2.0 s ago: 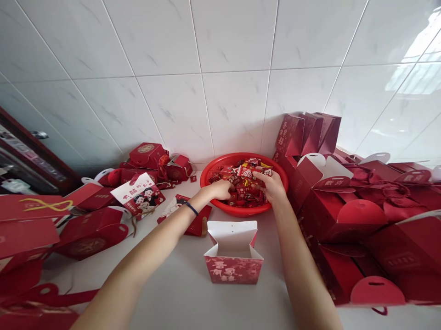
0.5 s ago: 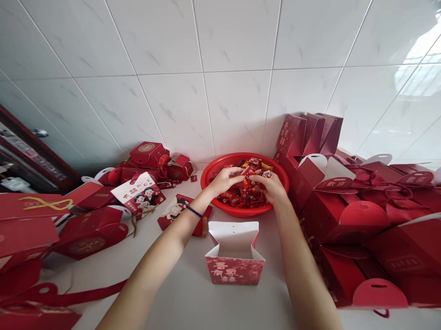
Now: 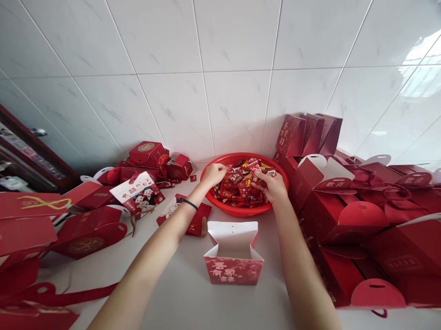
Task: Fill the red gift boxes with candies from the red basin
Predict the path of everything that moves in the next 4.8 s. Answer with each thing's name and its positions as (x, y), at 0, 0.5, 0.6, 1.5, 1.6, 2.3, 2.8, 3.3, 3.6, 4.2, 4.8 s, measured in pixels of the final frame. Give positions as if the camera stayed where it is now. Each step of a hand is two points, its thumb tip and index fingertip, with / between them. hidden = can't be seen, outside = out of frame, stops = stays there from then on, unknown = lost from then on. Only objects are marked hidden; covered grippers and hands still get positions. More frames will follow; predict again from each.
red gift bag with calligraphy and floral print: (234, 255) (234, 255) (234, 255) (234, 255) (234, 255) (234, 255) (234, 255) (234, 255) (234, 255) (233, 233) (234, 234)
handful of red wrapped candies: (263, 176) (263, 176) (263, 176) (263, 175) (264, 176) (263, 176) (260, 175) (266, 179) (266, 180) (248, 203) (241, 202)
left hand: (225, 172)/(229, 176) (228, 192)/(223, 191) (227, 195)/(226, 191) (227, 194)/(231, 190) (228, 191)/(232, 188) (232, 168)/(233, 169) (228, 160)/(231, 160) (232, 193)/(240, 187) (228, 205)/(232, 201) (219, 219)/(232, 213) (221, 224)/(232, 211)
right hand: (252, 171)/(258, 169) (253, 170)/(259, 168) (252, 170)/(259, 168) (254, 170)/(260, 168) (255, 171)/(260, 168) (253, 169)/(259, 168) (252, 168)/(254, 167) (258, 174)/(257, 169) (258, 176)/(261, 172) (243, 204)/(243, 201) (225, 212)/(240, 202)

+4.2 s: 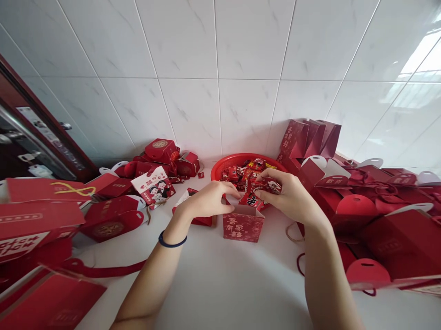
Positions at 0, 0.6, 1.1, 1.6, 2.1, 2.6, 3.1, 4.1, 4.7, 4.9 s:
red gift bag with calligraphy and floral print: (243, 221) (244, 222) (243, 222) (243, 221) (242, 221) (243, 219) (244, 204) (245, 206) (247, 203) (247, 203)
handful of red wrapped candies: (260, 192) (253, 192) (248, 203) hidden hidden hidden hidden hidden hidden hidden
left hand: (232, 207)/(244, 203) (235, 211)/(243, 201) (232, 212)/(246, 198) (232, 211)/(244, 199) (232, 211)/(244, 199) (235, 203)/(245, 194) (232, 180)/(233, 170) (237, 183)/(237, 178) (235, 176)/(237, 167) (236, 177)/(239, 174)
right hand: (257, 192)/(257, 189) (240, 200)/(252, 192) (246, 198)/(245, 199) (256, 175)/(255, 180) (242, 196)/(237, 193) (257, 184)/(254, 177) (252, 185)/(245, 181) (258, 173)/(259, 189) (260, 172)/(265, 187) (259, 171)/(268, 187)

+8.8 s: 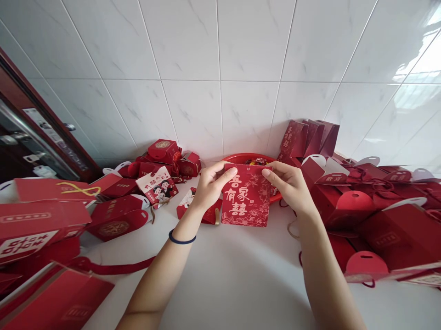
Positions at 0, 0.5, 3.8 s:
red gift bag with calligraphy and floral print: (245, 195) (248, 197) (351, 139)
left hand: (239, 168)/(236, 175) (242, 171)/(237, 178) (251, 193)/(256, 195)

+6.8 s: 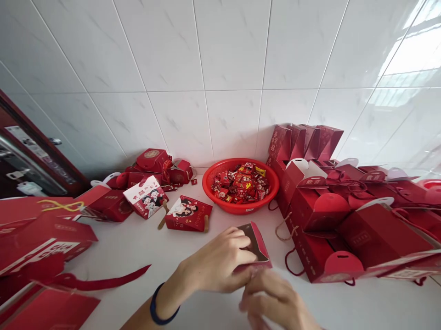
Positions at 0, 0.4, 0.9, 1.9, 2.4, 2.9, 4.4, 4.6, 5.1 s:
red gift box with round gold emblem: (251, 249) (241, 242) (238, 246) (240, 234) stops
bunch of red candy packets with gold print: hidden hidden hidden hidden hidden hidden (255, 172) (258, 172) (265, 169)
left hand: (252, 265)/(247, 273) (247, 259)/(245, 266) (224, 242)/(233, 234) (234, 198)/(236, 197) unknown

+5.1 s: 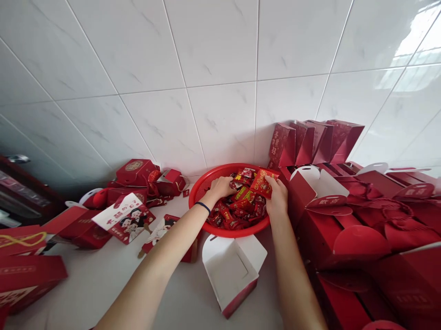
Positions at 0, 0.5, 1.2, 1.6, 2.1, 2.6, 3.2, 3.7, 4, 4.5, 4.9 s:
bunch of red candy packets with gold print: (264, 182) (265, 183) (262, 183) (261, 182) (259, 183) (259, 184) (268, 182) (267, 183) (266, 182) (266, 183) (270, 209)
yellow wrapped candy: hidden hidden hidden hidden hidden hidden (254, 176) (254, 185) (245, 176) (230, 215) (227, 267)
left hand: (234, 192)/(233, 188) (224, 180)/(220, 174) (244, 174)/(241, 179) (237, 169)/(228, 177) (243, 178)/(239, 179) (249, 169)/(253, 176) (242, 184)/(245, 183) (250, 188)/(252, 187) (254, 173)/(244, 183) (236, 217)/(240, 213) (231, 264)/(241, 259)
right hand: (265, 176)/(267, 178) (267, 176)/(269, 177) (264, 177)/(268, 177) (262, 177)/(267, 177) (259, 176)/(262, 174) (256, 177)/(260, 174) (269, 174)/(271, 172) (269, 175)/(270, 174) (267, 174)/(267, 172) (266, 175)/(266, 169) (264, 197)/(265, 189)

